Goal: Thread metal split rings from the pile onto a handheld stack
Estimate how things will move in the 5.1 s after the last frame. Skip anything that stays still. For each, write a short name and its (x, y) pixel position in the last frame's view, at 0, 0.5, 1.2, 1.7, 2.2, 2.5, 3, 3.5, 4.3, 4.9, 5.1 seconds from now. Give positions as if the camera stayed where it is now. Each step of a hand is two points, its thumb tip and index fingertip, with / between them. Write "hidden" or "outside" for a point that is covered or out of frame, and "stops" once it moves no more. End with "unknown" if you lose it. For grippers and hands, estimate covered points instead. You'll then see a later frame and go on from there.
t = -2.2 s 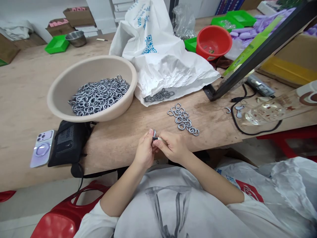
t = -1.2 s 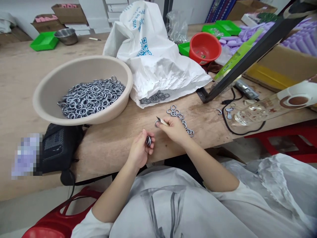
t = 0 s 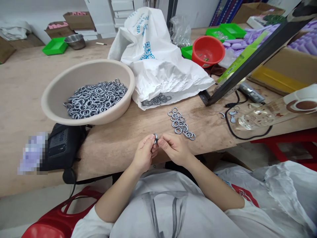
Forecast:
small blade with white handle: (159, 140) (176, 113) (163, 127) (166, 132) (158, 135) (177, 120) (165, 133) (164, 135) (182, 105) (162, 133) (165, 134)
stack of metal rings: (156, 139) (118, 111) (152, 131) (153, 135) (155, 140) (161, 146) (155, 146) (155, 139) (154, 134) (152, 131) (155, 135)
left hand: (157, 134)/(153, 146) (118, 107)/(122, 106) (151, 129)/(154, 135) (154, 130)/(153, 144) (157, 137)/(154, 152) (162, 143)/(165, 146) (158, 131)/(161, 145) (157, 134)/(155, 145) (106, 102)/(109, 99) (154, 129)/(157, 136) (157, 134)/(158, 143)
right hand: (158, 140)/(162, 150) (169, 114)/(173, 115) (155, 127)/(154, 131) (157, 132)/(155, 134) (157, 134)/(161, 143) (172, 123)/(175, 120) (158, 134)/(161, 136) (157, 137)/(158, 138) (176, 107)/(179, 106) (154, 134)/(156, 133) (156, 142)/(154, 132)

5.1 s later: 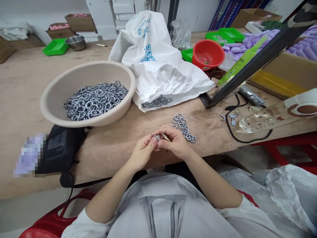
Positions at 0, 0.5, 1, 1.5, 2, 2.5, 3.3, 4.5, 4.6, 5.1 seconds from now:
small blade with white handle: (165, 137) (158, 144) (159, 139) (171, 128) (167, 139) (159, 146) (173, 121) (160, 145) (161, 145) (177, 119)
stack of metal rings: (156, 138) (154, 142) (155, 145) (154, 141) (158, 149) (155, 146) (155, 147) (156, 145) (156, 145) (153, 151)
left hand: (158, 137)/(159, 145) (152, 134)/(153, 147) (158, 141)/(156, 154) (153, 135)/(157, 137) (163, 140)/(161, 149) (158, 137)/(155, 147) (156, 139)/(159, 143) (159, 138)/(155, 148) (160, 137)/(155, 149) (157, 144)/(160, 148)
right hand: (156, 145)/(154, 135) (155, 146)/(161, 153) (160, 136)/(168, 146) (170, 130)/(169, 130) (159, 141)/(161, 142) (158, 149)/(161, 152) (172, 124)/(173, 124) (157, 147)/(166, 154) (157, 148)/(166, 154) (174, 121)/(177, 120)

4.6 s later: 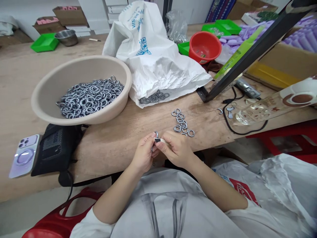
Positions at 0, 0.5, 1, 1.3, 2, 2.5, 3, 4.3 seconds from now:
small blade with white handle: (159, 140) (175, 114) (162, 129) (162, 137) (178, 109) (160, 135) (155, 139) (186, 115)
stack of metal rings: (155, 140) (152, 146) (154, 141) (153, 141) (149, 147) (153, 139) (152, 142) (150, 145)
left hand: (158, 132)/(155, 144) (156, 139)/(159, 143) (153, 132)/(156, 139) (155, 132)/(153, 145) (154, 139)/(156, 136) (154, 133)/(155, 141) (154, 131)/(152, 142) (156, 131)/(155, 139)
right hand: (156, 143)/(165, 149) (172, 116)/(175, 115) (155, 131)/(156, 137) (158, 138)/(163, 142) (177, 111)/(178, 111) (153, 136)/(153, 134) (154, 141)/(162, 148) (181, 118)/(184, 116)

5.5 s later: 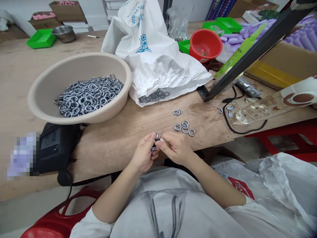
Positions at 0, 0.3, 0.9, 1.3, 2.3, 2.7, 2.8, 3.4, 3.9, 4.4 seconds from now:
small blade with white handle: (159, 139) (177, 113) (168, 126) (170, 128) (181, 111) (171, 124) (168, 129) (167, 129) (166, 127) (180, 123)
stack of metal rings: (155, 143) (152, 145) (153, 143) (155, 139) (152, 148) (154, 142) (156, 140) (155, 142) (161, 150) hidden
metal ring: (176, 113) (176, 113) (176, 113) (176, 113) (165, 123) (162, 126) (159, 129) hidden hidden hidden
left hand: (159, 133)/(156, 143) (157, 136)/(155, 146) (157, 130)/(157, 137) (159, 131)/(156, 138) (159, 138)/(159, 139) (157, 130)/(154, 135) (157, 130)/(156, 136) (158, 134)/(157, 144) (163, 142)/(159, 152) (91, 94)/(90, 95)
right hand: (157, 141)/(164, 148) (170, 116)/(173, 116) (161, 125)/(160, 131) (163, 131)/(160, 130) (177, 113)/(180, 110) (160, 126)/(168, 128) (155, 134)/(164, 135) (161, 131)/(163, 137) (165, 127)/(173, 138) (175, 126)/(177, 127)

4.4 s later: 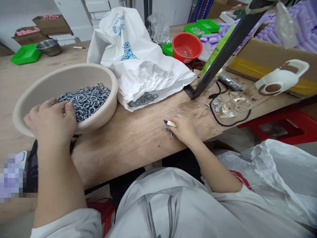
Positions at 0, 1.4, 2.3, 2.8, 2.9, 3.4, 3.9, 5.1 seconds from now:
small blade with white handle: (170, 123) (155, 135) (156, 140) (158, 134) (154, 137) (152, 145) (169, 123) (160, 137)
stack of metal rings: hidden (152, 143) (147, 138) (148, 142) (147, 142) (148, 141) (152, 147) (151, 145)
left hand: (75, 106)/(74, 107) (154, 138)/(152, 151) (148, 137)/(151, 144) (147, 135)/(149, 147) (147, 134)/(147, 146) (149, 134)/(147, 146) (152, 141)/(150, 155) (150, 138)/(151, 149)
right hand: (166, 126)/(168, 127) (153, 134)/(161, 143) (148, 140)/(146, 137) (150, 137)/(150, 138) (150, 140)/(151, 140) (148, 147)/(156, 150) (167, 125)/(171, 133) (153, 139)/(153, 139)

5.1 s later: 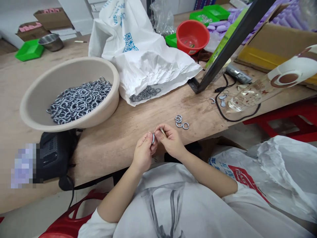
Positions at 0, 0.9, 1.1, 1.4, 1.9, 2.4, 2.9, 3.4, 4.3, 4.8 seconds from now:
small blade with white handle: (162, 131) (160, 140) (171, 129) (183, 116) (164, 128) (161, 130) (166, 121) (168, 120) (159, 135) (181, 118)
stack of metal rings: (153, 139) (153, 137) (152, 140) (155, 140) (156, 135) (153, 138) (154, 142) (148, 143) (153, 138) (152, 143)
metal ring: hidden hidden hidden (170, 118) (170, 118) (170, 118) (170, 118) (164, 124) (154, 131) hidden
left hand: (153, 132)/(153, 143) (155, 132)/(153, 145) (154, 133)/(154, 146) (158, 132)/(159, 131) (156, 131)/(160, 141) (151, 129)/(154, 146) (153, 131)/(154, 149) (149, 130)/(154, 137) (156, 130)/(153, 141) (155, 136)/(157, 143)
right hand: (155, 133)/(155, 134) (157, 133)/(165, 142) unknown

